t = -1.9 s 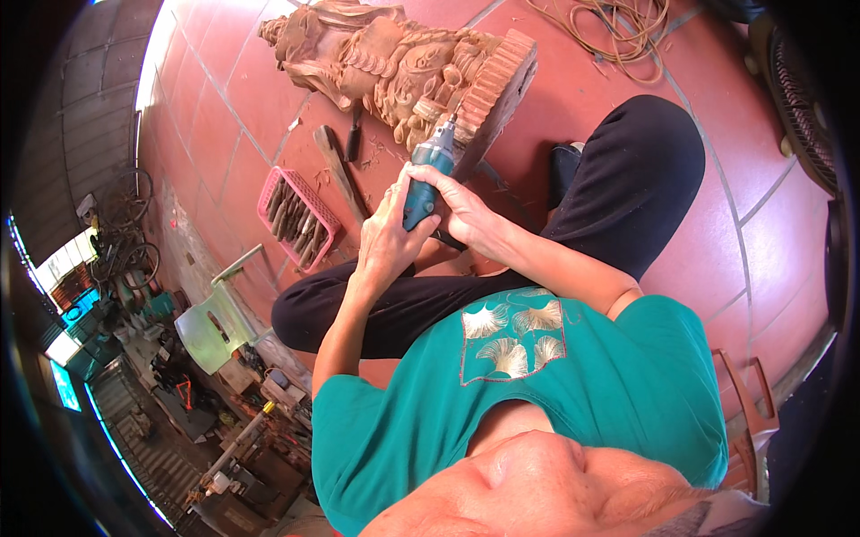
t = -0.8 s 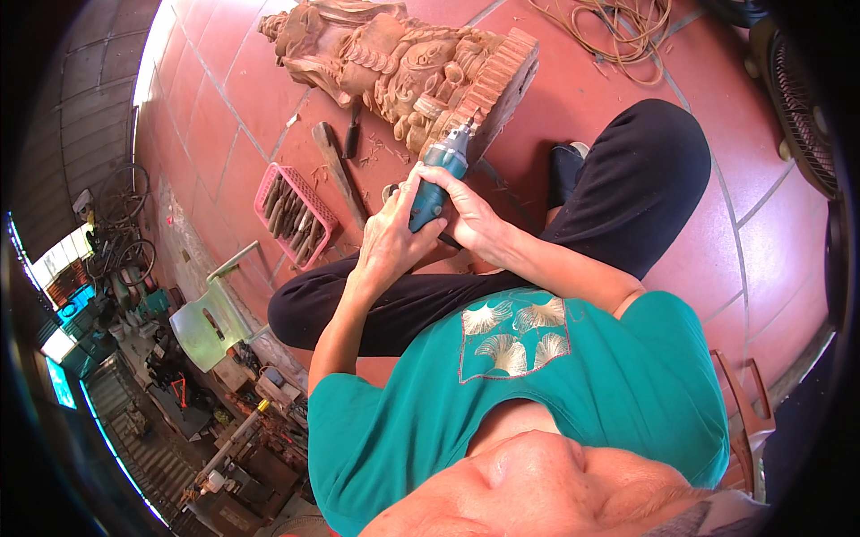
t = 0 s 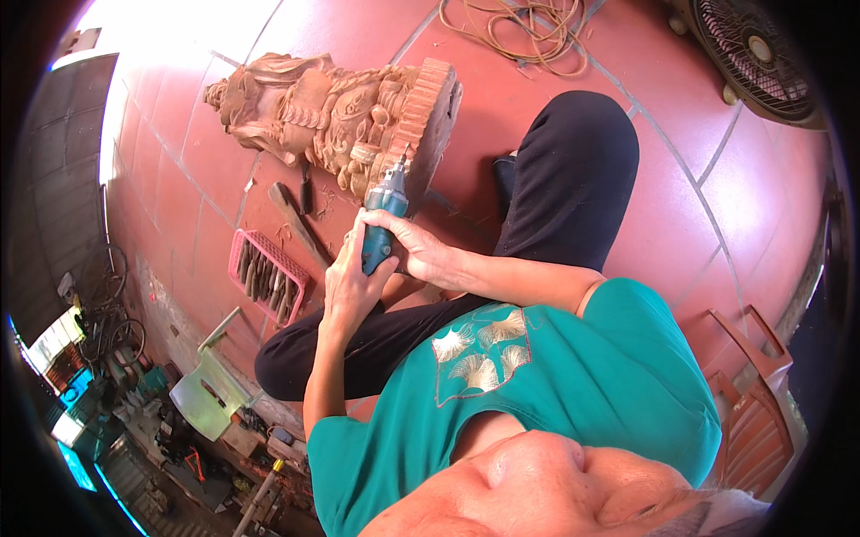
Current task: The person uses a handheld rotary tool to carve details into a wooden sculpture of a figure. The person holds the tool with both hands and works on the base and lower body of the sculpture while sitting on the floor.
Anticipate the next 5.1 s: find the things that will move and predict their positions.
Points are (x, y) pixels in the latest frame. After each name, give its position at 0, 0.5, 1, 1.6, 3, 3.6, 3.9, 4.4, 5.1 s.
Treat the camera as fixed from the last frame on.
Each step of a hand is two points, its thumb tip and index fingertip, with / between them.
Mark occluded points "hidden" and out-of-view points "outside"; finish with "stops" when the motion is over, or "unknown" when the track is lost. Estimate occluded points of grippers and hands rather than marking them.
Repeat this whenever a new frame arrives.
right hand: (366, 217)/(363, 218) (375, 214)/(370, 216) (376, 215)/(372, 216) (368, 214)/(364, 216) (375, 214)/(372, 215) (374, 217)/(369, 217) (373, 215)/(368, 216) (366, 212)/(361, 214) (379, 205)/(374, 206)

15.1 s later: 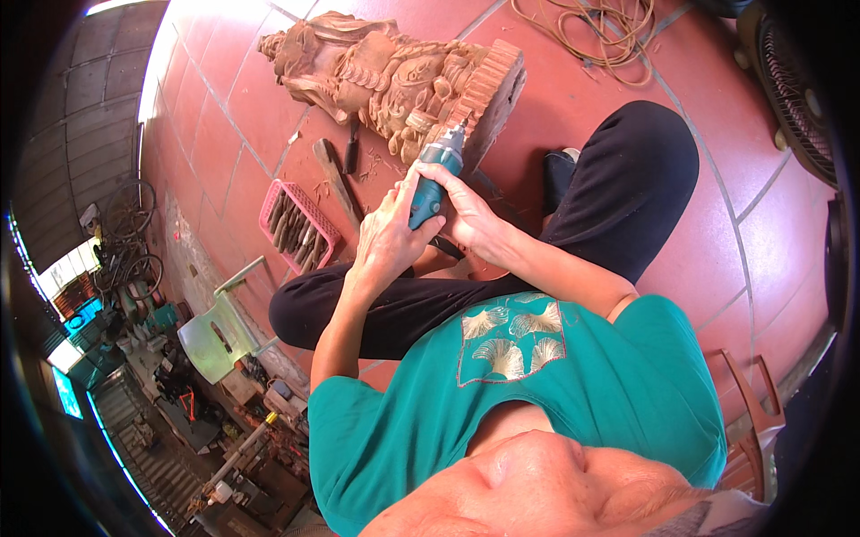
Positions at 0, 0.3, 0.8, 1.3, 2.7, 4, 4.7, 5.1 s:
teal rotary carving tool: (434, 176) (439, 177) (418, 169) (415, 161) (420, 156) (414, 158) (423, 157) (416, 153)
left hand: (435, 222)/(408, 169) (436, 224)/(413, 166) (409, 219)/(400, 149) (398, 210)/(394, 140) (395, 201)/(405, 133) (397, 203)/(396, 137) (401, 201)/(409, 134) (394, 200)/(399, 132)
right hand: (421, 163)/(416, 169) (427, 164)/(418, 168) (411, 152)/(397, 157) (407, 143)/(396, 149) (415, 137)/(401, 144) (409, 138)/(396, 147) (420, 136)/(404, 144) (412, 134)/(398, 143)

